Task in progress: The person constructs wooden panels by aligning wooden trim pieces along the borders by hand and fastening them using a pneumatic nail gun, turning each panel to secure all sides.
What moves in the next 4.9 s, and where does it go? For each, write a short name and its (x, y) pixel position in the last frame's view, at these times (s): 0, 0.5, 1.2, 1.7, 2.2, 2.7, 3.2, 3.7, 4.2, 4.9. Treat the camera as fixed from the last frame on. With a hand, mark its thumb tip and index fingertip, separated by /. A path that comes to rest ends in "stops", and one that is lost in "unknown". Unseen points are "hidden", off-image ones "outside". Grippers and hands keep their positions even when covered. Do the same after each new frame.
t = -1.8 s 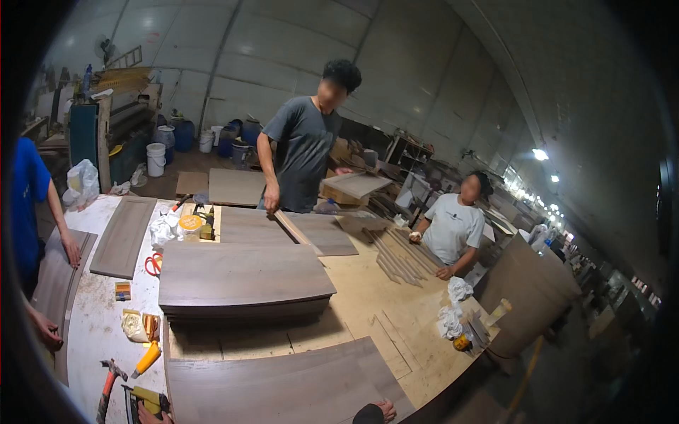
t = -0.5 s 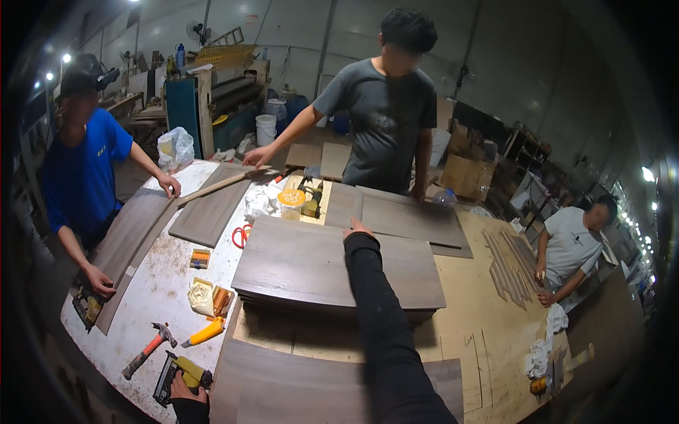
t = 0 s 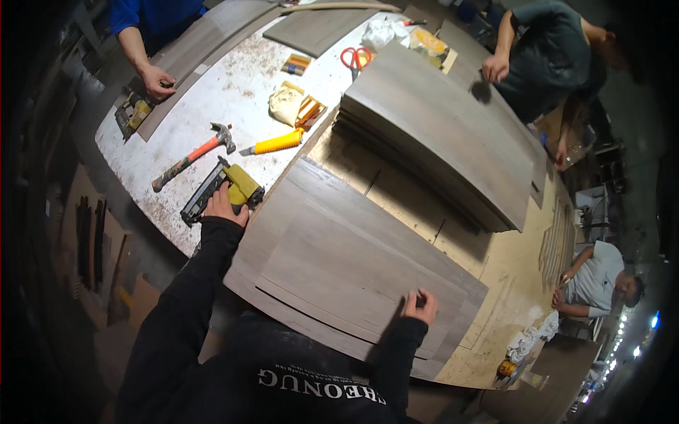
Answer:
yellow pneumatic nail gun: (231, 188) (231, 188) (231, 188) (231, 188) (231, 188) (231, 188) (231, 188) (231, 188) (220, 212) (316, 367)
claw hammer with orange handle: (195, 156) (195, 156) (195, 156) (195, 156) (195, 156) (198, 157) (363, 98) (194, 174) (181, 188) (181, 188)
left hand: (242, 208)/(225, 184) (234, 209)/(218, 186) (229, 199)/(215, 176) (227, 211)/(214, 185) (235, 208)/(222, 190) (175, 173)/(167, 170) (313, 132)/(308, 118) (187, 209)/(179, 202) (222, 229)/(214, 203) (259, 338)/(254, 317)
right hand: (410, 294)/(421, 292) (429, 329)/(438, 332) (428, 330)/(435, 332) (424, 324)/(434, 325) (436, 330)/(442, 332) (429, 331)/(437, 333) (426, 327)/(433, 330) (431, 332)/(438, 334) (438, 330)/(444, 331) (421, 344)/(427, 338)

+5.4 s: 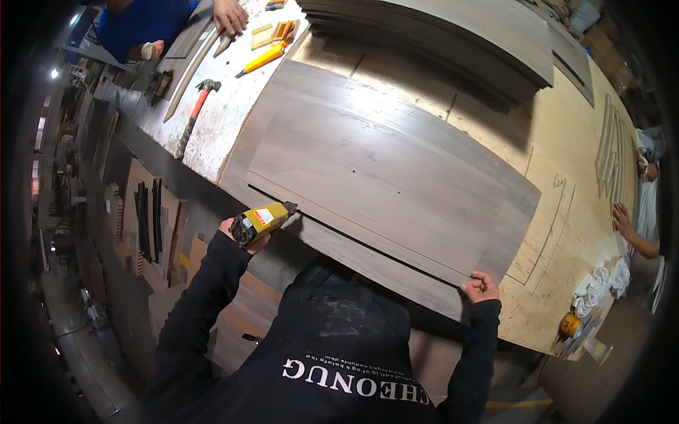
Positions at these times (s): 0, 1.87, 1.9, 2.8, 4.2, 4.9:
yellow pneumatic nail gun: (260, 222) (371, 278) (382, 285) (492, 327) (511, 319) (524, 287)
gray wooden panel with trim frame: (377, 182) (370, 177) (371, 177) (370, 172) stops
left hand: (266, 236)/(264, 222) (328, 268)/(322, 250) (337, 273)/(331, 257) (416, 320)/(420, 295) (434, 304)/(431, 279) (454, 272)/(445, 248)
right hand: (463, 286)/(472, 274) (452, 273)/(458, 263) (452, 273)/(458, 263) (453, 264)/(453, 263) (457, 258)/(455, 253) (452, 258)/(457, 251)

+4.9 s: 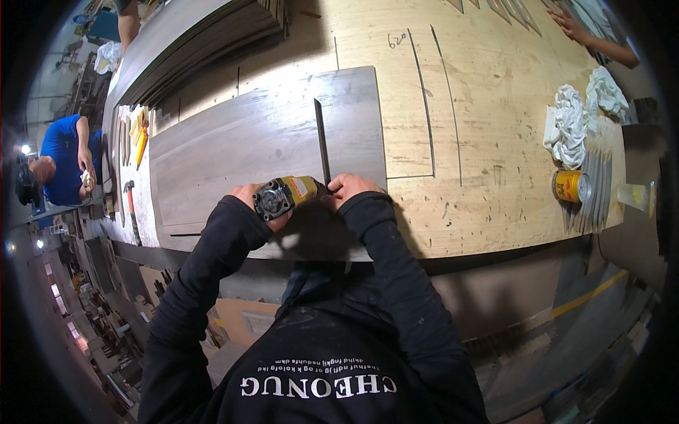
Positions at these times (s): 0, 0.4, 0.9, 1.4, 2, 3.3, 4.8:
yellow pneumatic nail gun: (286, 195) (284, 184) (276, 131) (269, 110) (273, 102) (209, 136) (173, 156)
gray wooden panel with trim frame: (244, 170) (243, 166) (244, 168) (245, 170) (248, 172) (235, 179) (221, 186)
left hand: (288, 217)/(275, 200) (281, 208)/(270, 187) (280, 153)/(269, 140) (276, 129)/(272, 122) (281, 119)/(275, 110) (209, 152)/(206, 145) (170, 168)/(171, 159)
right hand: (327, 199)/(336, 189) (327, 198)/(336, 188) (318, 155)/(330, 144) (319, 157)/(332, 144) (318, 158)/(336, 145) (272, 123)/(278, 114) (279, 118)/(282, 111)

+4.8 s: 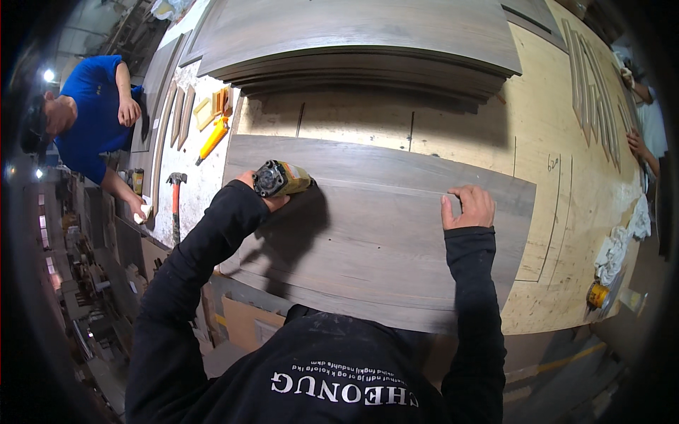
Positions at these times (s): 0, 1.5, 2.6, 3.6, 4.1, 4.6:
yellow pneumatic nail gun: (282, 179) (213, 208) stops
gray wooden panel with trim frame: (355, 244) (359, 266) (381, 260) (373, 262) (386, 242) (384, 286)
left hand: (286, 200)/(279, 183) (207, 243)/(215, 230) (251, 268)/(247, 254) (279, 256)/(265, 245) (241, 225)/(229, 219) (196, 243)/(190, 229)
right hand: (451, 199)/(457, 194) (547, 272)/(549, 250) (474, 318)/(487, 306) (496, 282)/(510, 273) (506, 267)/(526, 262) (539, 305)/(551, 288)

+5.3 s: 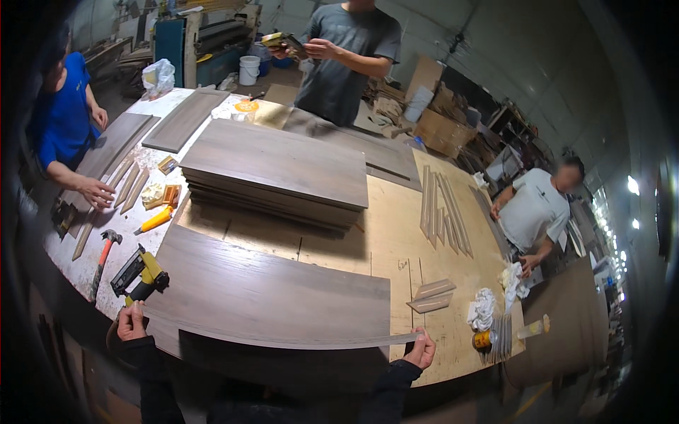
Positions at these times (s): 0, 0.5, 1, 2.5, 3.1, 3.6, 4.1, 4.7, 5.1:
gray wooden panel with trim frame: (278, 355) (256, 354) (243, 342) outside outside outside outside hidden hidden
left hand: (132, 305)/(137, 307) (137, 287)/(152, 296) (146, 285)/(153, 289) outside outside outside (235, 418)/(230, 415) (217, 377)/(215, 377) (175, 222)/(173, 216)
right hand: (423, 336)/(422, 334) (427, 329)/(414, 329) (421, 333)/(411, 335) (153, 405)/(157, 403) (155, 416)/(146, 406) (153, 420)/(151, 410) (223, 380)/(223, 375) (251, 345)/(255, 342) (328, 246)/(339, 243)

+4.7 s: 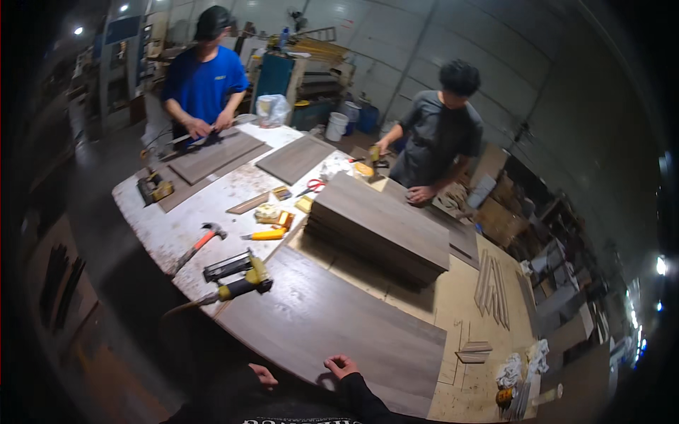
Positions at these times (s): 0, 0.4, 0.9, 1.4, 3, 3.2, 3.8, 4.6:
plain gray wooden panel: (384, 220) (384, 220) (382, 220) (370, 236) (329, 334) (326, 328) (327, 332) (331, 337)
left hand: (276, 382)/(272, 382) (288, 245)/(287, 239) (320, 210)/(315, 202) (295, 240)/(291, 230) (280, 314)/(275, 300) (279, 302)/(274, 293) (284, 286)/(286, 284) (290, 293)/(289, 286)
right hand: (325, 361)/(327, 360) (410, 296)/(418, 296) (440, 277)/(456, 282) (449, 314)/(452, 316) (413, 395)/(425, 394) (407, 395)/(422, 393) (412, 393)/(426, 391) (417, 396)/(432, 393)

